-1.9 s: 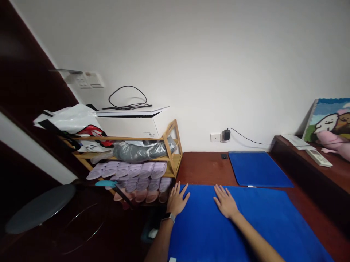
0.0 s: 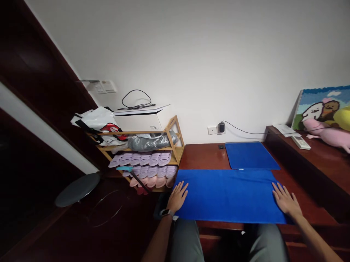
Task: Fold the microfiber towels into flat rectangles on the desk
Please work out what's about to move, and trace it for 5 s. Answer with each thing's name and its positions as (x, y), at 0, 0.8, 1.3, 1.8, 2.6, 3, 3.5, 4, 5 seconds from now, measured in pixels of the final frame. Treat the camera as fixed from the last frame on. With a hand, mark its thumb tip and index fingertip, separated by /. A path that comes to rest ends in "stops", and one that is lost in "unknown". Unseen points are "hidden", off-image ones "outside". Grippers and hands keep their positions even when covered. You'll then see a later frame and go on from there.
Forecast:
blue microfiber towel: (227, 195) (235, 198) (226, 197) (230, 196) (225, 196) (212, 194) (197, 199) (190, 200) (212, 222)
left hand: (185, 192)/(187, 184) (191, 181)/(192, 173) (188, 178)/(188, 171) (198, 178)/(200, 172) (293, 222)/(295, 218) (212, 205)/(213, 206) unknown
right hand: (275, 193)/(273, 185) (225, 180)/(225, 173) (265, 181)/(265, 174) (270, 173)/(269, 171) (269, 168)/(267, 171) (213, 158)/(211, 157) (175, 177)/(177, 176) (173, 173)/(176, 173) (254, 170)/(247, 163)

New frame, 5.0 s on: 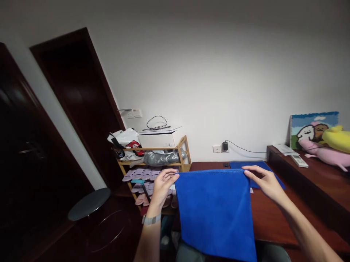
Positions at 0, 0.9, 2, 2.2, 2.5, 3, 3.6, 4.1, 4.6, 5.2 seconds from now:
blue microfiber towel: (216, 211) (225, 208) (211, 207) (211, 207) (215, 210) (218, 211) (217, 209) (216, 207) (218, 210) (214, 212)
left hand: (178, 175)/(175, 173) (192, 183)/(190, 182) (184, 210)/(186, 211) (182, 217)/(185, 218) (188, 214)/(191, 216) (212, 192)/(212, 185) (204, 191)/(205, 185) (204, 191)/(205, 184) (214, 190)/(216, 184) (199, 190)/(199, 184)
right hand: (245, 172)/(242, 169) (256, 178)/(256, 177) (222, 191)/(221, 189) (229, 205)/(231, 197) (232, 197)/(233, 189) (227, 191)/(229, 185) (238, 180)/(240, 179) (235, 180)/(236, 183) (225, 190)/(226, 183) (226, 191)/(227, 185)

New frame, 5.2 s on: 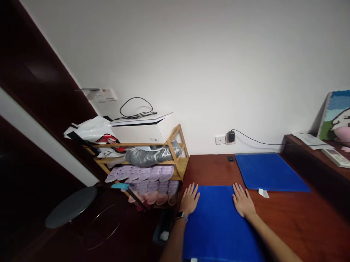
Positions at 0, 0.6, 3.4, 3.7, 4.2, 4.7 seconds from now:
left hand: (199, 193)/(198, 185) (233, 202)/(232, 191) (187, 258)/(184, 258) outside/(186, 254) (221, 225)/(221, 211) (196, 230)/(196, 213)
right hand: (233, 195)/(233, 184) (235, 197)/(237, 188) (237, 198)/(239, 188) (237, 198)/(239, 187) (239, 226)/(240, 210) (239, 229)/(242, 213)

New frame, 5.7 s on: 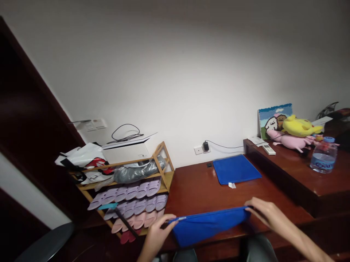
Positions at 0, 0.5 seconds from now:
blue microfiber towel: (209, 224) (231, 165)
left hand: (175, 221)/(176, 217) (203, 150)/(203, 151)
right hand: (248, 210)/(242, 207) (246, 142)/(246, 143)

